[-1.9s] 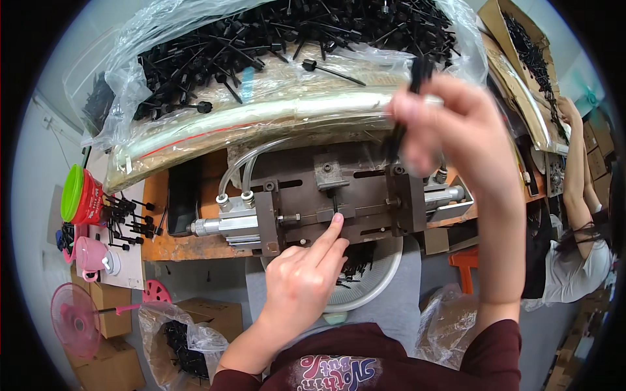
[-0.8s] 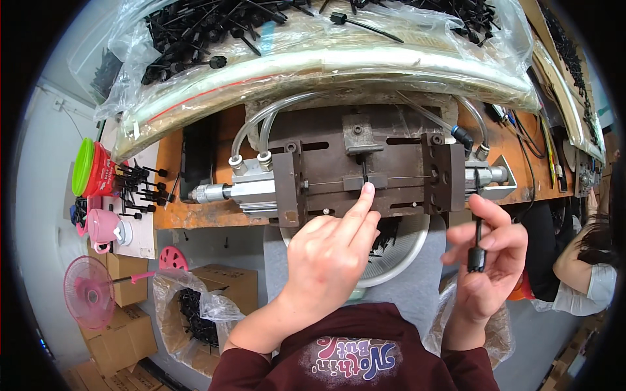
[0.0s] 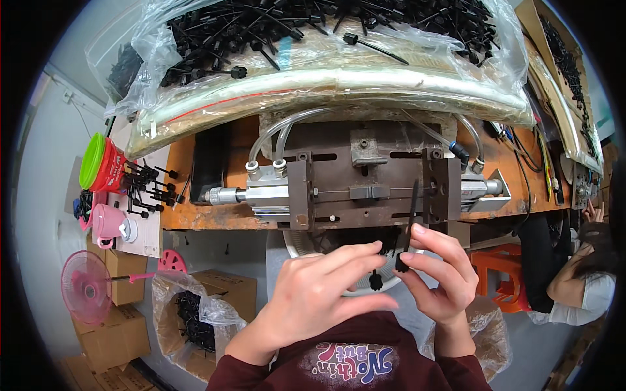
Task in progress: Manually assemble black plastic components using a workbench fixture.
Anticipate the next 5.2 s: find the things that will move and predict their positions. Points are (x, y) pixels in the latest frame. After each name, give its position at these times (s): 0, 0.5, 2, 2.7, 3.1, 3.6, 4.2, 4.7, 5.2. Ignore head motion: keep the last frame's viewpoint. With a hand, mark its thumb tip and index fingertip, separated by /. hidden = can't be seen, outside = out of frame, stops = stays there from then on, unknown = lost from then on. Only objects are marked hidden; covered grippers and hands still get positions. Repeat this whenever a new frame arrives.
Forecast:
black plastic stem part: (410, 227) (398, 242) (413, 279) (418, 291) (423, 288) (417, 291) (400, 285) (400, 286) (393, 293)
left hand: (380, 290)/(380, 258) (390, 281)/(395, 238) (385, 328)/(395, 312) (388, 332)/(398, 319) (394, 330)/(403, 316) (389, 326)/(396, 311) (373, 321)/(382, 308) (379, 319)/(388, 304) (386, 302)/(400, 296)
right hand: (397, 270)/(407, 253) (400, 275)/(413, 247) (445, 248)/(425, 252) (452, 262)/(434, 264) (455, 265)/(440, 265) (451, 267)/(434, 266) (420, 283)/(407, 283) (420, 278)/(407, 280) (531, 258)/(521, 226)

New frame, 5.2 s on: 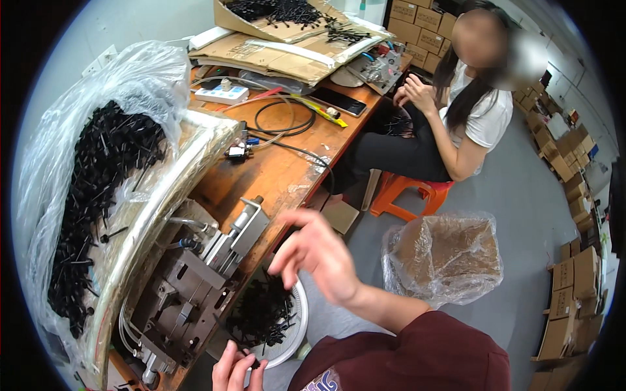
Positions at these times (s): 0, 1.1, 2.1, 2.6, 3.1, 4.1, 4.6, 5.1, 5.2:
black plastic stem part: (246, 356) (224, 371) (232, 330) (217, 324) (187, 306) hidden hidden hidden hidden
left hand: (255, 361)/(247, 356) (228, 371)/(221, 367) (267, 361)/(248, 355) (246, 354)/(228, 346) (223, 332)/(210, 326) unknown
right hand: (312, 227)/(282, 217) (516, 220)/(480, 113) (219, 315)/(214, 325) (229, 325)/(222, 323) (244, 363)/(231, 356) outside/(239, 376) outside unknown

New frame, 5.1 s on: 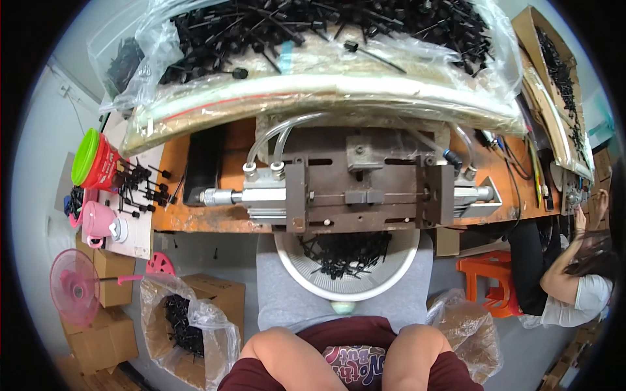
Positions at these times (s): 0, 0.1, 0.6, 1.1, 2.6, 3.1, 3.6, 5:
black plastic stem part: hidden hidden hidden hidden (425, 21) (374, 195) (368, 198) hidden
left hand: (419, 385)/(432, 377) (413, 378)/(426, 372) (377, 328)/(381, 326) (367, 319)/(378, 318) (360, 285)/(370, 278) (375, 242)/(365, 224) (369, 253)/(370, 235) (371, 266)/(374, 245)

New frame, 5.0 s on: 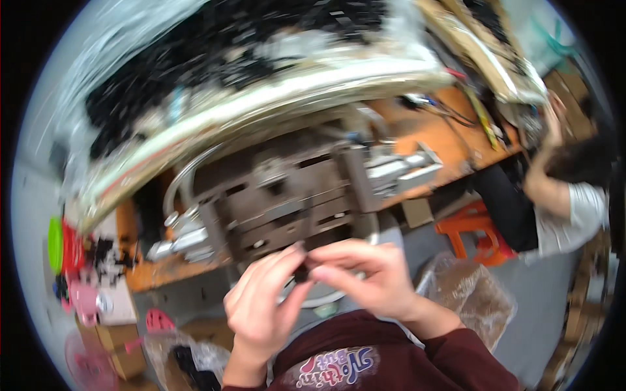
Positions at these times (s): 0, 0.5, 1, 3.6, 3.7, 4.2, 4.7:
black plastic stem part: (305, 239) (321, 245) (299, 244) hidden hidden hidden hidden
black plastic stem part: hidden (529, 153) (548, 192) (532, 249) (489, 248) (468, 224) (428, 238)
left hand: (309, 274)/(298, 256) (307, 265)/(312, 255) (290, 278)/(300, 261) (285, 331)/(280, 271) (284, 332)/(277, 270) (298, 296)/(292, 268) (306, 282)/(298, 266)
right hand: (320, 276)/(311, 255) (526, 160)/(528, 151) (539, 192)/(540, 192) (556, 251)/(535, 254) (512, 236)/(488, 248) (468, 228)/(450, 229) (423, 255)/(412, 243)

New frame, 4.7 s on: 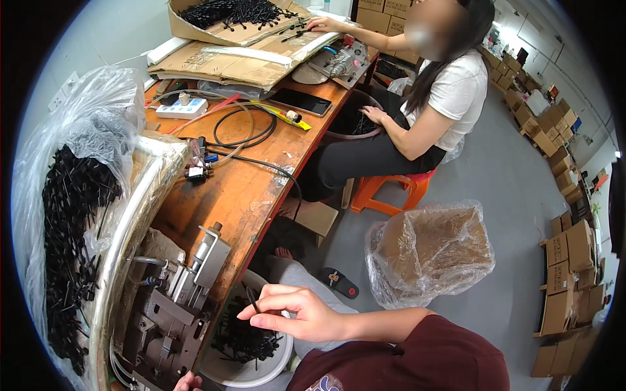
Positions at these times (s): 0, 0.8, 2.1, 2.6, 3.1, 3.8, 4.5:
black plastic stem part: (254, 304) (254, 339) (251, 358) (245, 364) (199, 352) (156, 350) (166, 334)
left hand: (195, 389)/(182, 383) (199, 389)/(196, 380) (218, 380)/(198, 377) (208, 363)/(193, 357) (206, 362)/(190, 356) (199, 374)/(179, 370) (207, 360)/(192, 356)
right hand: (255, 323)/(245, 317) (256, 356)/(266, 350) (245, 368)/(255, 364) (246, 379)/(250, 370) (194, 357)/(204, 352) (89, 295)/(76, 275) (70, 220)/(69, 208)

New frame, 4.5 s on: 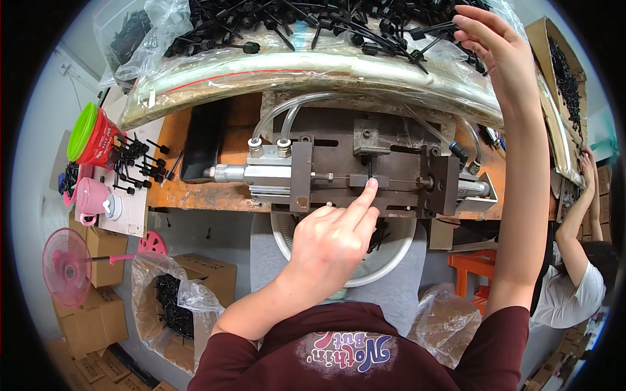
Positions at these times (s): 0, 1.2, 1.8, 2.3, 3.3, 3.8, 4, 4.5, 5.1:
black plastic stem part: (435, 28) (397, 231) (387, 236) (360, 176) (370, 169) (386, 204) hidden hidden hidden
bunch of black plastic stem parts: hidden hidden hidden hidden (395, 28) (445, 7) (458, 33) (463, 188) (436, 232)
black plastic stem part: hidden hidden hidden hidden hidden hidden hidden (374, 207) (369, 173)
left hand: (366, 232)/(368, 215) (371, 288)/(380, 269) (366, 286)/(373, 267) (360, 245)/(363, 225) (366, 229)/(367, 215) (383, 271)/(386, 239) (375, 238)/(370, 181) (365, 254)/(373, 234) (363, 231)/(366, 214)
right hand: (461, 20)/(453, 10) (418, 195)/(402, 205) (407, 207)/(394, 210) (433, 107)/(442, 88) (378, 26)/(391, 20) outside (457, 6)/(446, 15) (455, 186)/(443, 184) (432, 227)/(424, 228)

